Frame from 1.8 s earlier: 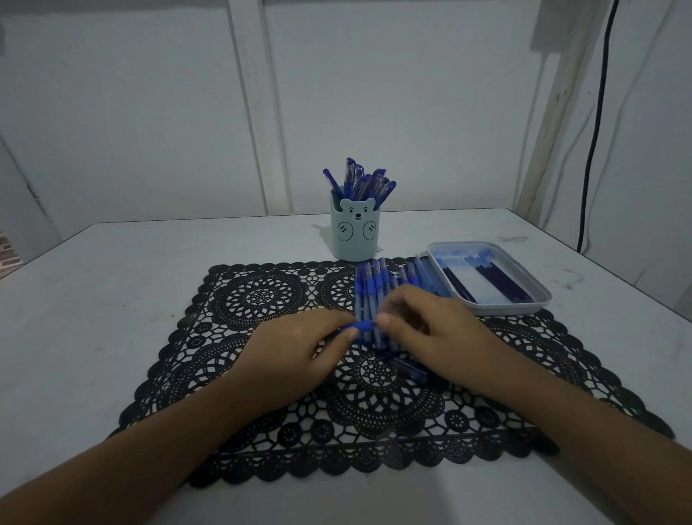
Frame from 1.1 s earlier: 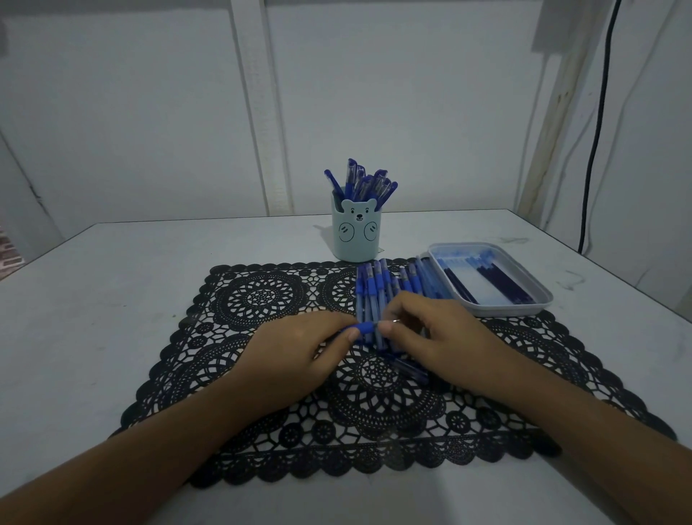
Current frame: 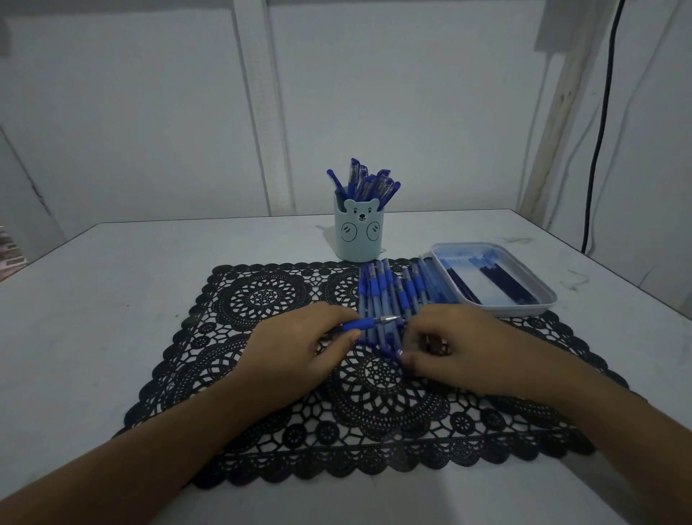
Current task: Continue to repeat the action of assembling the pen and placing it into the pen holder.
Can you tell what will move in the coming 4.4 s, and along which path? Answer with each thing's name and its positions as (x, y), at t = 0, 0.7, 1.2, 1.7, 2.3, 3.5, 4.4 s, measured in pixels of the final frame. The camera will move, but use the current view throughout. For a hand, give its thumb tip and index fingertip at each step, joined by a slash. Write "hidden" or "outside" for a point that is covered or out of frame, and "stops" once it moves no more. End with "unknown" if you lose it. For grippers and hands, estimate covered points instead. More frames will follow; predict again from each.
blue gel pen (first): (350, 325) (358, 333) (358, 339) (332, 211) (340, 159) hidden hidden
blue gel pen (second): (362, 303) (362, 303) (362, 303) (362, 303) (362, 303) (357, 308) (361, 324)
clear blue pen cap (first): (409, 363) (406, 323) (396, 331) (360, 188) (333, 131) hidden hidden
left hand: (360, 331)/(365, 317) (366, 337)/(372, 325) (361, 338)/(370, 330) (335, 212)/(344, 201) (340, 152)/(333, 117) (364, 291)/(345, 302) (359, 329)/(362, 327)
right hand: (394, 357)/(403, 358) (385, 327)/(380, 333) (373, 332)/(367, 328) (391, 306)/(382, 283) (393, 303)/(379, 277) (404, 301)/(390, 298) (390, 337)/(383, 330)

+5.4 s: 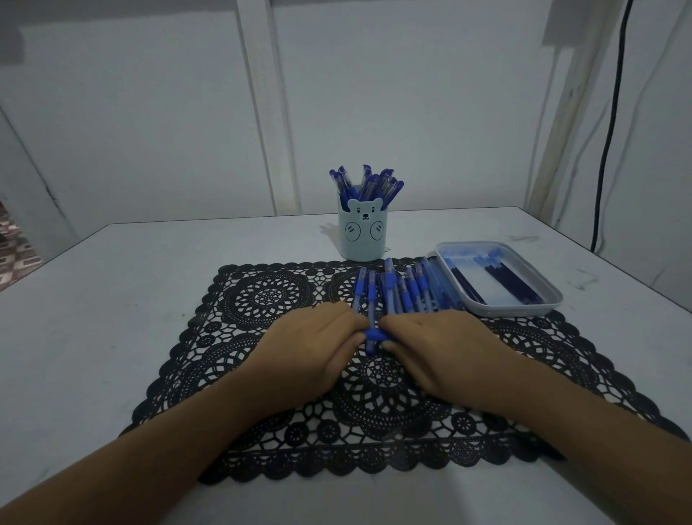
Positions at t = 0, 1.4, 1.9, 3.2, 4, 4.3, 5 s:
blue gel pen (second): (365, 336) (359, 329) (358, 335) (358, 333) (347, 316) (349, 317) (358, 329)
silver pen tip cone (first): hidden hidden (396, 328) (402, 326) (406, 359) hidden hidden
empty pen refill (first): hidden hidden hidden hidden (384, 300) (387, 303) (398, 319)
left hand: (362, 330)/(363, 330) (362, 332)/(370, 324) (360, 331)/(371, 334) (361, 333)/(370, 332) (347, 311)/(357, 315) (348, 314)/(359, 316) (359, 330)/(368, 326)
right hand: (382, 342)/(389, 346) (391, 310)/(405, 341) (392, 323)/(392, 338) (392, 306)/(395, 331) (398, 355)/(381, 355) (395, 359)/(391, 354) (396, 323)/(389, 324)

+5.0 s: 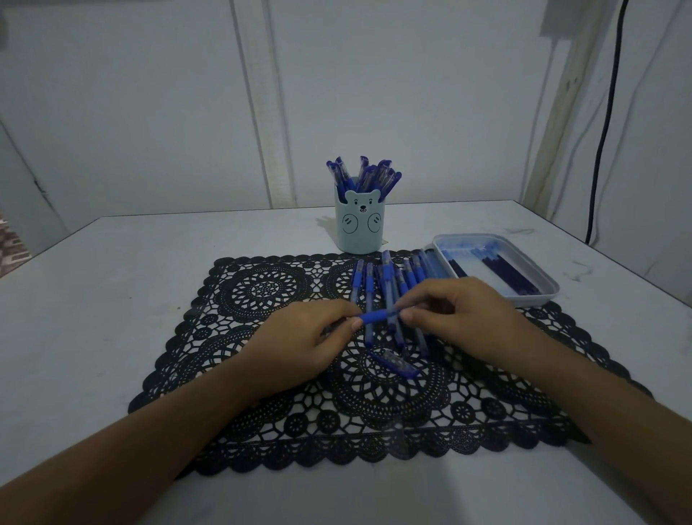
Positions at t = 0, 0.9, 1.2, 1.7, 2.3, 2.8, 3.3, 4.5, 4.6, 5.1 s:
blue gel pen (second): (358, 319) (339, 299) (342, 299) (343, 300) (342, 298) (341, 298) (341, 298) (340, 297) (344, 302) (357, 315)
empty pen refill (first): (398, 310) (445, 275) hidden hidden hidden hidden hidden hidden hidden hidden
dark blue ink refill: hidden hidden hidden (467, 272) (443, 249) (433, 260) (432, 260) (427, 277) (428, 278) (393, 307)
left hand: (358, 321)/(368, 317) (340, 298)/(351, 303) (340, 298)/(351, 304) (342, 300)/(353, 304) (341, 299)/(351, 305) (342, 298)/(352, 303) (340, 297)/(351, 304) (342, 295)/(351, 302) (346, 303)/(354, 305) (360, 318)/(369, 314)
right hand: (396, 314)/(388, 315) (444, 290)/(448, 273) (473, 256)/(471, 260) (478, 283)/(486, 287) (466, 243)/(466, 244) (460, 247)/(459, 250) (462, 247)/(460, 250) (455, 270)/(462, 278) (459, 270)/(465, 273) (404, 297)/(379, 294)

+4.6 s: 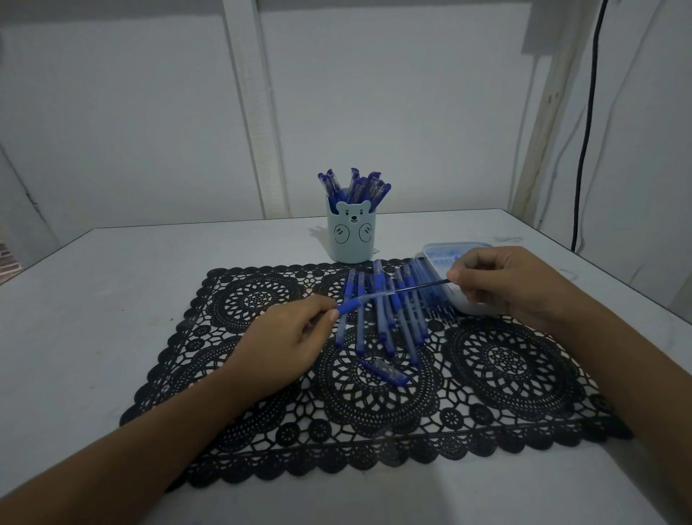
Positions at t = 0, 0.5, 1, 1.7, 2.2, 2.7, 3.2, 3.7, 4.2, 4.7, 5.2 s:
blue gel pen (second): (334, 312) (347, 324) (335, 309) (339, 313) (345, 320) (348, 326) (350, 328) (351, 327) (342, 312) (337, 313) (334, 329)
clear blue pen cap (second): (387, 372) (387, 372) (387, 372) (387, 372) (387, 372) (387, 372) (387, 372) (387, 372) (377, 374) (406, 294) (373, 319)
silver pen tip cone (first): hidden hidden hidden (400, 299) (387, 307) (385, 319) (394, 319) (388, 309) (382, 300) (374, 301) hidden
dark blue ink refill: (416, 287) (382, 316) (372, 290) (373, 298) hidden hidden hidden hidden hidden hidden hidden
left hand: (336, 313)/(344, 315) (350, 327)/(360, 323) (333, 307)/(344, 311) (338, 313)/(347, 315) (345, 320)/(355, 319) (351, 328)/(361, 325) (352, 329)/(362, 326) (353, 327)/(359, 322) (347, 316)/(359, 289) (343, 316)/(356, 302) (368, 328)/(372, 326)
right hand: (446, 279)/(451, 282) (393, 306)/(368, 304) (397, 304)/(381, 297) (400, 298)/(396, 294) (390, 303)/(387, 303) (380, 310)/(389, 325) (378, 320)/(382, 326) (380, 313)/(390, 337) (365, 377)/(370, 363) (399, 292)/(395, 291) (369, 322)/(358, 310)

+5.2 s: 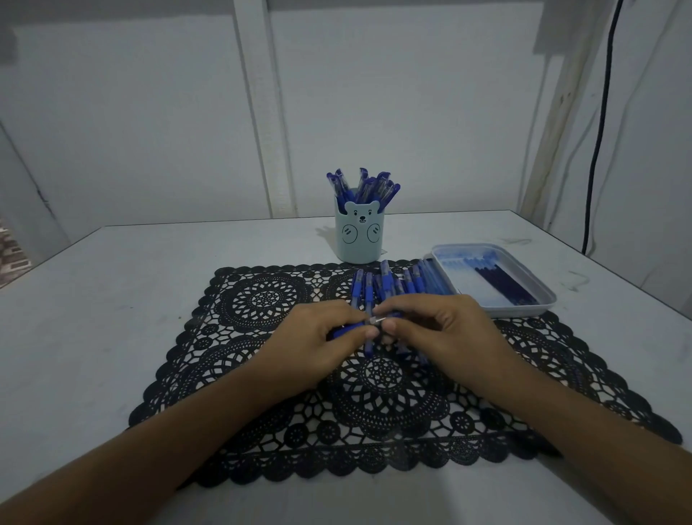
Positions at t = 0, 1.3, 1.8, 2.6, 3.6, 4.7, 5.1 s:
blue gel pen (second): (344, 330) (334, 284) (333, 100) hidden hidden hidden hidden
blue gel pen (third): (355, 304) (355, 304) (355, 304) (355, 304) (344, 315) (333, 319) (332, 318)
clear blue pen cap (second): (383, 320) (356, 270) (321, 50) hidden hidden hidden hidden
clear blue pen cap (third): hidden hidden hidden hidden (382, 309) (415, 304) (404, 362)
left hand: (378, 330)/(381, 327) (346, 283)/(351, 287) (327, 75)/(310, 34) (332, 178)/(333, 161) (349, 311)/(355, 308) (336, 325)/(340, 322) (335, 323)/(339, 323)
right hand: (379, 323)/(369, 312) (396, 296)/(386, 262) (392, 306)/(379, 275) (393, 304)/(378, 278) (381, 325)/(378, 284) (410, 308)/(398, 301) (371, 379)/(386, 354)

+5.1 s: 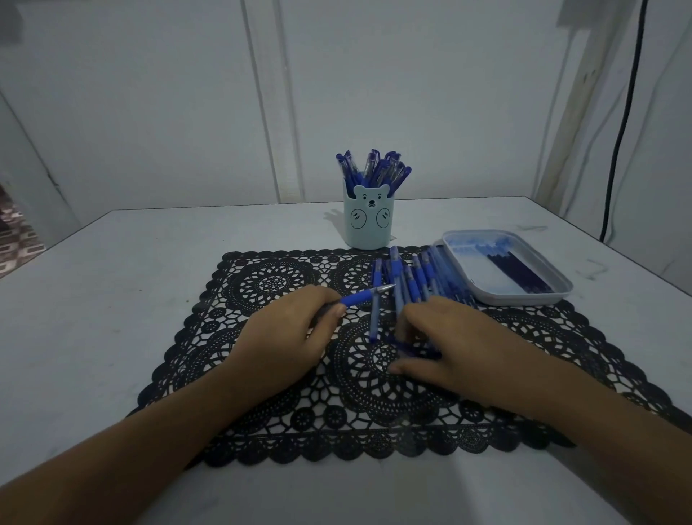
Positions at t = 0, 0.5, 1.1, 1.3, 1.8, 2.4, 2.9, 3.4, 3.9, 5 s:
blue gel pen (third): (339, 303) (354, 319) (359, 326) (359, 324) (359, 326) (351, 313) (343, 302) (344, 304) (352, 311) (342, 301)
silver pen tip cone (second): (385, 288) (402, 314) (411, 315) (409, 312) (407, 318) (423, 285) (387, 353) (382, 354) hidden hidden
empty pen refill (second): hidden hidden hidden hidden hidden (401, 296) (391, 281) (393, 283) (406, 292) hidden
left hand: (343, 308)/(347, 309) (357, 321)/(359, 311) (360, 320)/(370, 325) (359, 322)/(369, 323) (361, 326)/(369, 325) (352, 313)/(361, 321) (343, 304)/(348, 309) (347, 306)/(353, 313) (351, 314)/(359, 321) (340, 304)/(349, 312)
right hand: (379, 365)/(395, 340) (402, 298)/(408, 335) (396, 322)/(398, 325) (390, 321)/(399, 322) (396, 302)/(407, 332) (415, 290)/(405, 284) (378, 355)/(362, 343) (373, 351)/(366, 334) (411, 283)/(407, 290) (487, 259)/(487, 262)

